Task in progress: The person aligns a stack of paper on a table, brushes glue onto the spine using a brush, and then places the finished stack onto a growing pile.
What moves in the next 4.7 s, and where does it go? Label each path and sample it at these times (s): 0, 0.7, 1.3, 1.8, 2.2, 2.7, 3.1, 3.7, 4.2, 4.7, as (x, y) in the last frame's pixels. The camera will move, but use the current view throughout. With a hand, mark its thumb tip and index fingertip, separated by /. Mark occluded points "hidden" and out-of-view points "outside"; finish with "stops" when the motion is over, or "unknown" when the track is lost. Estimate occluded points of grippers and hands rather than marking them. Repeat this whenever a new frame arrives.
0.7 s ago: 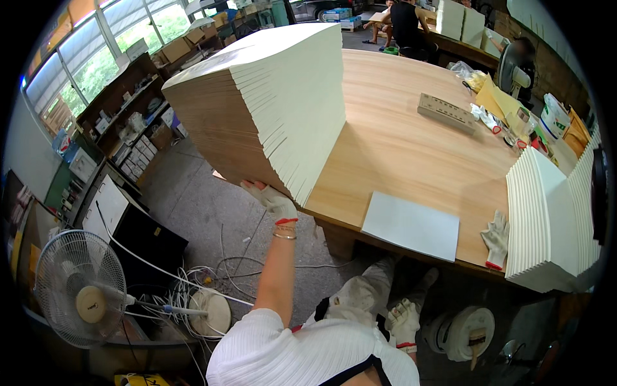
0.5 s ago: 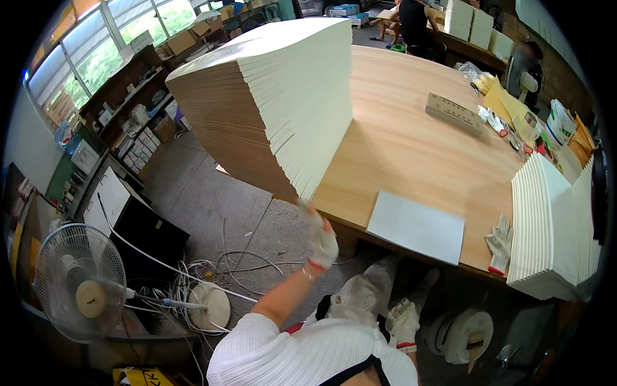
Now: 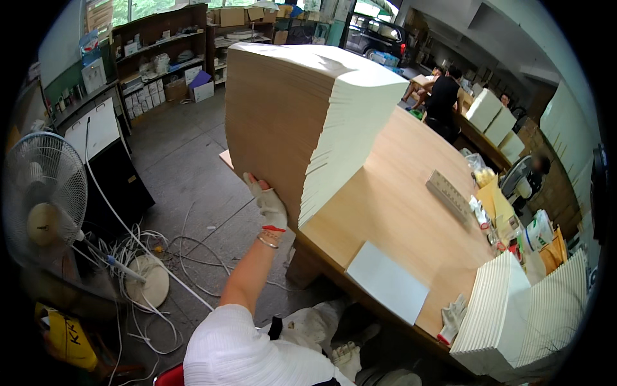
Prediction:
left hand: (256, 179)/(247, 172) (264, 158)/(246, 141) (241, 123)/(226, 117) (240, 120)/(234, 117) (292, 162)/(266, 139) (258, 126)/(238, 114) (294, 189)/(281, 153) (342, 319)/(343, 312) (334, 308)/(341, 304) (351, 305)/(354, 305)
right hand: (356, 340)/(349, 339) (352, 331)/(344, 331) (350, 331)/(342, 332) (349, 332)/(340, 332) (351, 333)/(343, 332) (352, 337)/(344, 335) (352, 337)/(343, 336) (371, 339)/(359, 329) (359, 336)/(342, 313) (370, 343)/(361, 315)

